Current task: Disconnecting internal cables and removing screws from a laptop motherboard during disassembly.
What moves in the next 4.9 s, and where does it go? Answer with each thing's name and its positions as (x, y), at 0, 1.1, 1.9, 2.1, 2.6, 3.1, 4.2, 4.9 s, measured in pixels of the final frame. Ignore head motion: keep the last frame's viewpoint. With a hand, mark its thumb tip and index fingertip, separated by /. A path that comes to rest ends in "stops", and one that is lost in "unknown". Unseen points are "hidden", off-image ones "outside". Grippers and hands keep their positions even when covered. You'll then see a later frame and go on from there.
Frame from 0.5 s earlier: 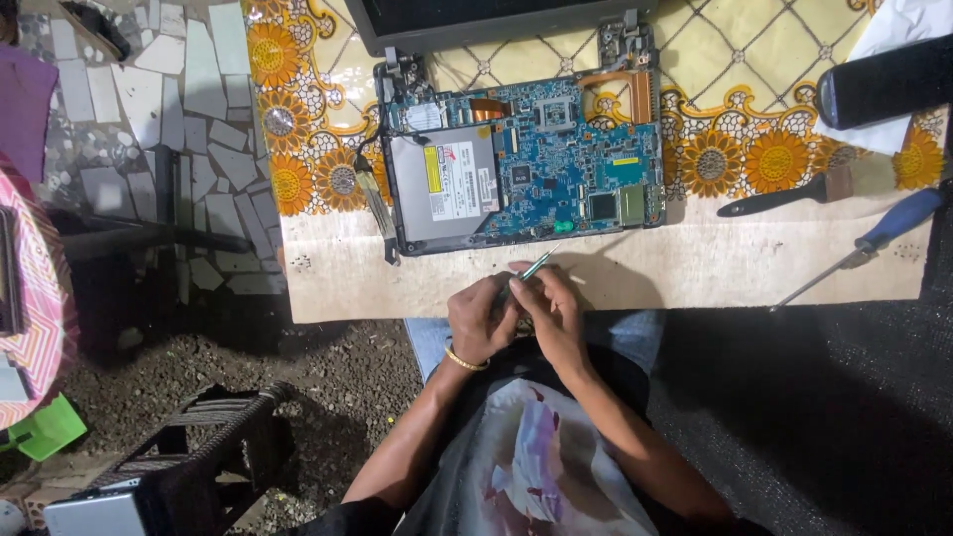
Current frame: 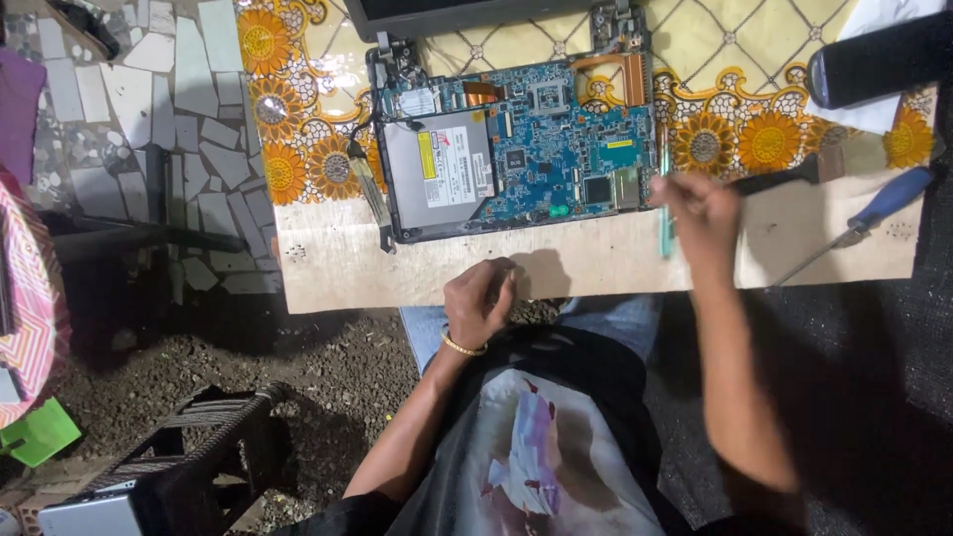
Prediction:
green tester screwdriver: (664, 201) (754, 87) stops
black-handled paintbrush: (798, 174) (797, 199) (765, 158) stops
blue-handled screwdriver: (859, 226) (859, 226) (859, 226) (859, 226) (862, 233) (689, 291) (376, 299) (368, 295)
left hand: (515, 276)/(510, 278) (513, 280)/(515, 274) (512, 279)/(512, 277) (512, 279)/(512, 277) (512, 277)/(511, 278) (582, 291)/(575, 261) (311, 266)/(340, 279) (301, 267)/(330, 275)
right hand: (660, 172)/(661, 179) (744, 211)/(746, 192) (807, 203)/(806, 178) (870, 215)/(900, 215) (845, 227)/(878, 223) (674, 305)/(676, 286) (776, 194)/(802, 170) (825, 193)/(826, 175)

